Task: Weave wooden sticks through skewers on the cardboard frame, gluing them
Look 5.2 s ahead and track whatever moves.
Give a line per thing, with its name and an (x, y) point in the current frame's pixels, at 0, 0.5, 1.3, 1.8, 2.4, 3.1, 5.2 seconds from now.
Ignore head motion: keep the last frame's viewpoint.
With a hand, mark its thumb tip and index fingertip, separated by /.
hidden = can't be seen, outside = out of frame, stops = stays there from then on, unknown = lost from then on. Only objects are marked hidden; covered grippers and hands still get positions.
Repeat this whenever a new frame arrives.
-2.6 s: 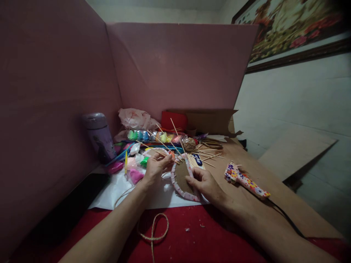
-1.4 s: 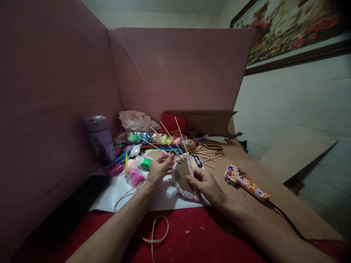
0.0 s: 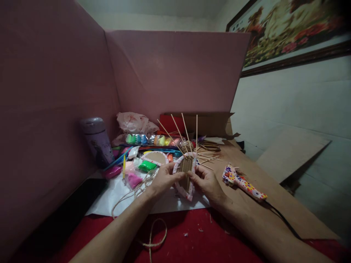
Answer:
semicircular cardboard frame with pink trim and skewers: (185, 173) (179, 166) (180, 168) (189, 175) stops
floral hot glue gun: (241, 183) (241, 183) (252, 163) (222, 165) stops
thin wooden skewer: (171, 137) (164, 132) (167, 131) (179, 134) (181, 133) stops
left hand: (187, 173)/(187, 169) (179, 166)/(180, 161) (181, 165)/(183, 160) (193, 181)/(194, 169) (195, 183)/(195, 168) stops
right hand: (188, 171)/(188, 173) (223, 156)/(220, 153) (243, 166)/(241, 173) (211, 173)/(227, 184) (207, 167)/(223, 182) (205, 169)/(221, 182) (207, 172)/(221, 184)

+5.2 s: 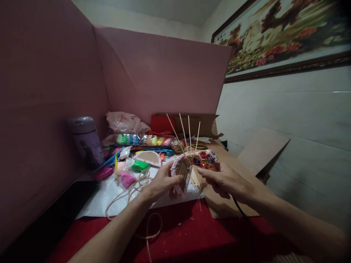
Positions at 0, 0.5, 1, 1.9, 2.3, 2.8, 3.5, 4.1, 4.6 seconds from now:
semicircular cardboard frame with pink trim and skewers: (182, 173) (181, 173) (183, 173) (183, 173) (183, 173) (183, 173) (183, 173) (181, 172) (175, 166)
floral hot glue gun: (208, 161) (210, 160) (208, 160) (206, 160) (207, 160) (206, 161) (208, 160) (223, 152) (219, 173)
thin wooden skewer: (175, 133) (174, 134) (177, 135) (177, 134) (177, 134) (177, 134) (177, 134) (172, 135) (162, 132)
left hand: (188, 177)/(187, 166) (185, 177)/(185, 166) (186, 180)/(186, 169) (187, 180)/(187, 169) (187, 179)/(187, 169) (187, 179)/(188, 168) (187, 179)/(188, 168) (183, 176)/(183, 164) (178, 170)/(178, 162)
right hand: (198, 167)/(209, 177) (198, 165)/(210, 174) (195, 165)/(205, 175) (195, 167)/(205, 177) (196, 166)/(207, 178) (196, 166)/(208, 177) (197, 167)/(209, 178) (212, 156)/(217, 169) (220, 177)/(218, 169)

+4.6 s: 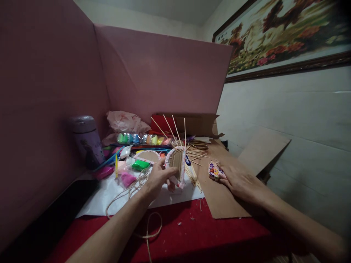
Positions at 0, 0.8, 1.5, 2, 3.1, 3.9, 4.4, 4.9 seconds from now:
semicircular cardboard frame with pink trim and skewers: (176, 165) (193, 149) (196, 150) (197, 150) (179, 166) (176, 170) stops
floral hot glue gun: (219, 173) (226, 176) stops
thin wooden skewer: (162, 131) (178, 122) (183, 123) (185, 122) (158, 142) (152, 148) stops
thin wooden skewer: hidden hidden hidden (188, 174) (154, 154) (151, 157) stops
left hand: (179, 169)/(178, 161) (174, 166)/(172, 170) (190, 177)/(187, 179) (180, 171)/(183, 171) (162, 153)/(158, 157) stops
right hand: (221, 177)/(218, 168) (192, 148)/(192, 149) (196, 148)/(194, 152) (197, 149)/(195, 152) (180, 165)/(177, 166) (177, 170)/(175, 173) (177, 169)/(175, 173) (176, 171)/(173, 171)

